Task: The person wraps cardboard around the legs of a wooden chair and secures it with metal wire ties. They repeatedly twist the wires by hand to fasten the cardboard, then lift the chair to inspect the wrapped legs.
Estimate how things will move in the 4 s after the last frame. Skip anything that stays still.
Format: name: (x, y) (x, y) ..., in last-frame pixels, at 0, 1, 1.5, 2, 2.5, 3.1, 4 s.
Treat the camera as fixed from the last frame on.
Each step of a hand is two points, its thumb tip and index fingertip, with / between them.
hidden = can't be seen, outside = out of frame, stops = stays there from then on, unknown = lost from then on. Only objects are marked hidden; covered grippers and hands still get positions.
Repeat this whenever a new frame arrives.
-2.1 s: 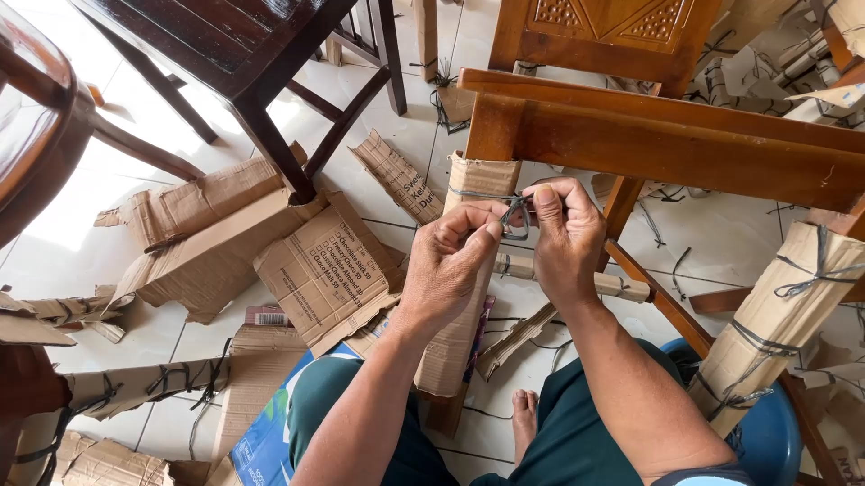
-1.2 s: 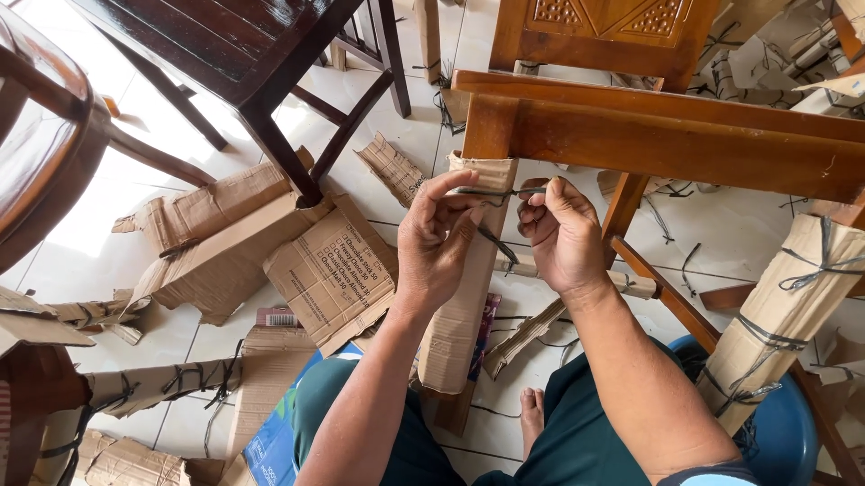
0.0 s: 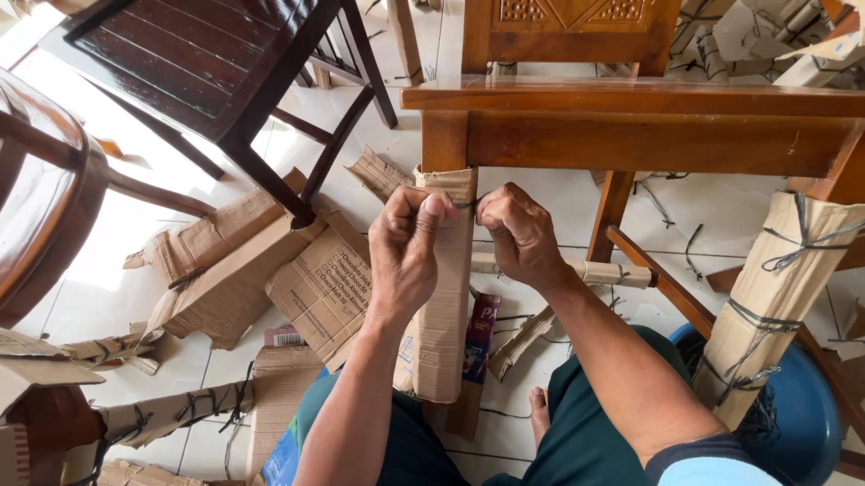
dark grey tie strip: (465, 205) (479, 184) (485, 189) (497, 209) (494, 206) (482, 197) (472, 190)
left hand: (438, 194)/(446, 216) (458, 199)/(442, 193) (463, 201)/(454, 194) (481, 214)/(491, 205) (481, 205)/(490, 194) (457, 208)/(453, 176) (467, 213)/(456, 195)
right hand: (485, 212)/(484, 231) (492, 207)/(485, 226) (518, 197)/(507, 216) (500, 217)/(498, 213) (480, 208)/(485, 202) (485, 213)/(481, 205) (475, 188)/(477, 185)

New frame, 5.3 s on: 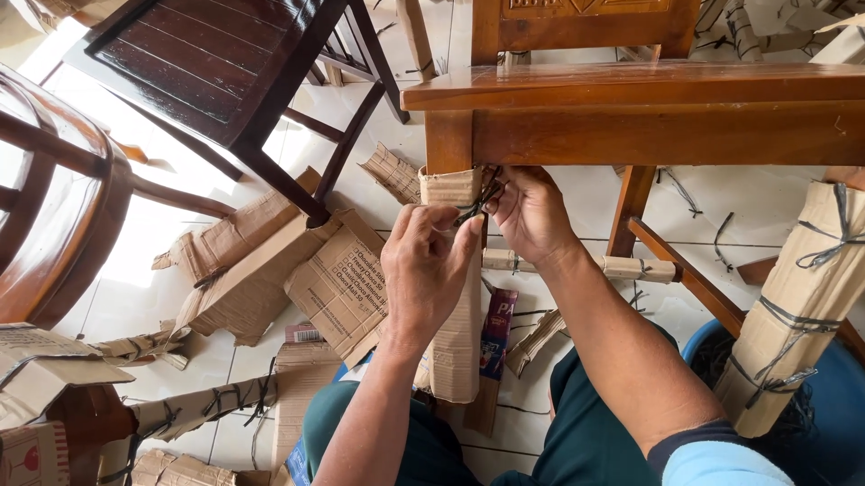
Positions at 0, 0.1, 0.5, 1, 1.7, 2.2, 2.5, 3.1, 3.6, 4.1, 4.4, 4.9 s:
dark grey tie strip: (477, 203) (483, 198) (472, 207) (454, 223) stops
blue plastic basin of ties: (784, 398) (784, 398) (784, 398) (784, 398) (784, 398) (784, 398) (784, 398) (784, 398) (800, 413) (706, 358) (566, 342) (550, 329)
left hand: (476, 219)/(455, 213) (468, 210)/(463, 216) (457, 210)/(456, 229) (448, 277)/(425, 252) (440, 287)/(439, 276) (481, 357)/(438, 325) (480, 358)/(444, 323) (484, 359)/(436, 328) (486, 355)/(439, 327) (487, 355)/(439, 330) (487, 354)/(437, 328) (430, 340)/(433, 318)
right hand: (507, 158)/(496, 165) (508, 158)/(497, 162) (497, 167)/(496, 168) (494, 215)/(475, 212) (444, 368)/(472, 330) (454, 407)/(467, 357) (571, 387)/(567, 377) (742, 416)/(706, 416) (718, 418)/(697, 424) (662, 408)/(673, 418) (565, 414)/(569, 419) (609, 370)/(614, 358)

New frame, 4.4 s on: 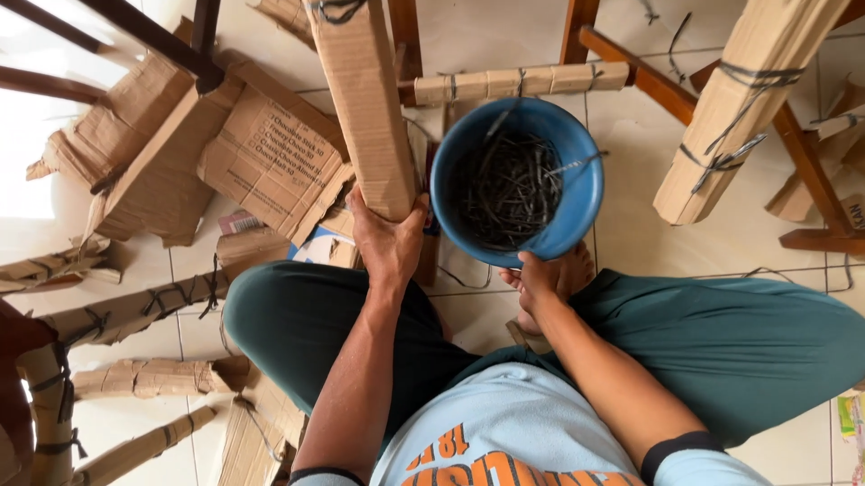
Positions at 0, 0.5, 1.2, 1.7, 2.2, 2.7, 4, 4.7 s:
blue plastic basin of ties: (516, 182) (497, 168) (517, 177) stops
dark grey tie strip: hidden hidden (516, 161) (547, 126) (429, 149) (427, 190) (346, 224) (402, 211)
left hand: (425, 192)/(366, 175) (356, 185)/(360, 165) (347, 190)/(373, 173) (347, 179)/(362, 168) (372, 169)/(397, 175) (344, 179)/(362, 178) (351, 216)/(366, 225) (387, 184)/(391, 194)
right hand: (520, 254)/(524, 258) (559, 201)/(564, 188) (510, 183)/(513, 179) (549, 119)/(546, 123) (436, 170)/(426, 165) (442, 184)/(437, 190) (340, 255)/(335, 249) (390, 151)/(386, 169)

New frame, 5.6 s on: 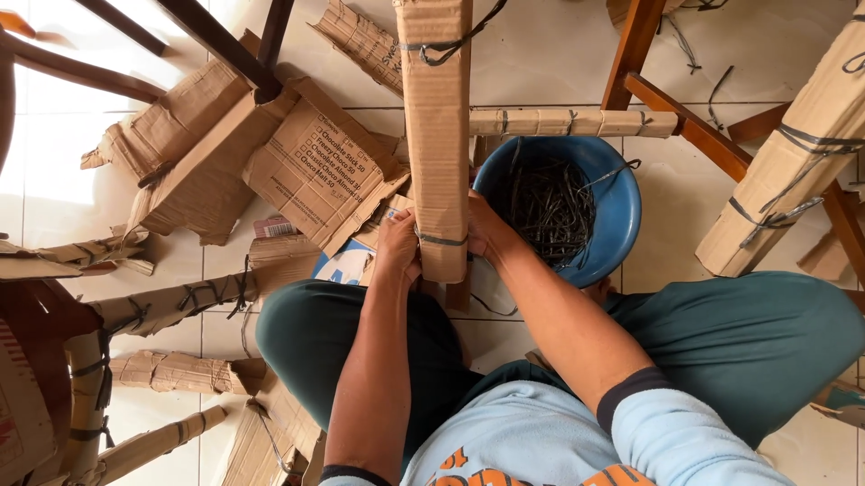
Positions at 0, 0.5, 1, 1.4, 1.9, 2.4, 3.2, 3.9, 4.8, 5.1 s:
dark grey tie strip: (442, 240) (442, 240) (444, 241) (444, 242) (443, 240) (485, 219) (494, 195) (440, 277) (437, 242) (450, 230)
left hand: (435, 202)/(437, 213) (427, 201)/(426, 213) (429, 200)/(427, 212) (431, 199)/(431, 213) (428, 198)/(421, 207) (395, 204)/(399, 207) (364, 215)/(377, 218) (419, 254)/(428, 255) (428, 253)/(444, 270) (391, 209)/(413, 220)
right hand: (437, 180)/(431, 192) (432, 181)/(426, 192) (429, 185)/(424, 195) (412, 180)/(407, 188) (434, 193)/(428, 200) (513, 206)/(507, 218) (561, 195)/(551, 207) (464, 294)/(469, 308) (437, 247)/(442, 258) (511, 204)/(498, 215)

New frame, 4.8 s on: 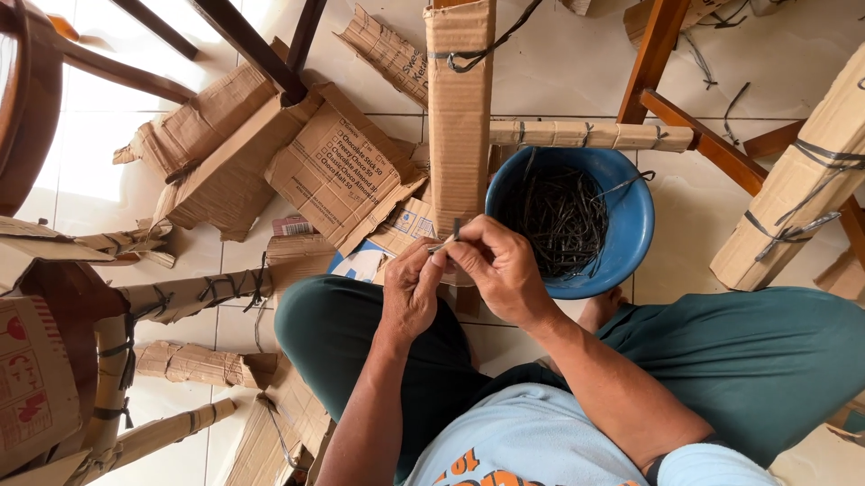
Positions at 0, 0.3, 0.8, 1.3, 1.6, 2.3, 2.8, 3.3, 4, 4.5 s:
dark grey tie strip: (450, 239) (462, 230) (458, 239) (459, 238) (469, 236) (458, 244) (458, 247) (449, 259) (464, 259) (477, 258)
left hand: (441, 249)/(455, 267) (405, 208)/(427, 220) (449, 207)/(461, 211) (440, 209)/(447, 217) (460, 238)/(456, 219) (429, 238)/(429, 238) (400, 222)/(409, 226) (405, 235)/(422, 244) (424, 241)/(436, 247) (422, 215)/(434, 235)
right hand: (450, 244)/(454, 254) (522, 206)/(510, 216) (485, 205)/(477, 218) (476, 194)/(470, 202) (481, 204)/(475, 214) (456, 205)/(454, 202) (533, 196)/(523, 207) (448, 265)/(452, 278) (528, 233)/(516, 252) (493, 260)/(491, 291)

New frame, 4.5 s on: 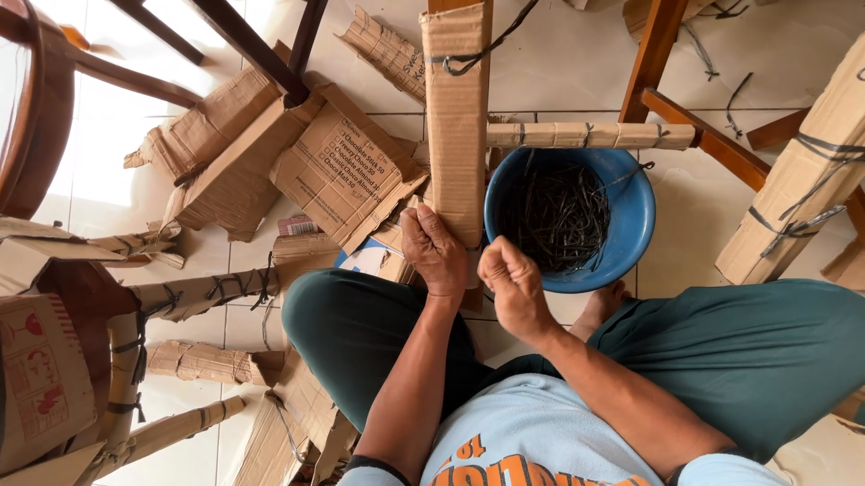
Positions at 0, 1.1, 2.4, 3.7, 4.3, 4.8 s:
dark grey tie strip: (473, 248) (475, 251) (466, 247) (451, 252) (451, 253) (448, 247)
left hand: (419, 208)/(432, 227) (471, 241)/(473, 232) (462, 249)/(470, 235) (449, 265)/(452, 249) (451, 254)/(450, 255) (447, 239)/(444, 240)
right hand: (488, 249)/(488, 280) (482, 250)/(484, 251) (471, 240)/(473, 240) (466, 246)/(474, 259) (456, 250)/(462, 254) (461, 249)/(466, 256)

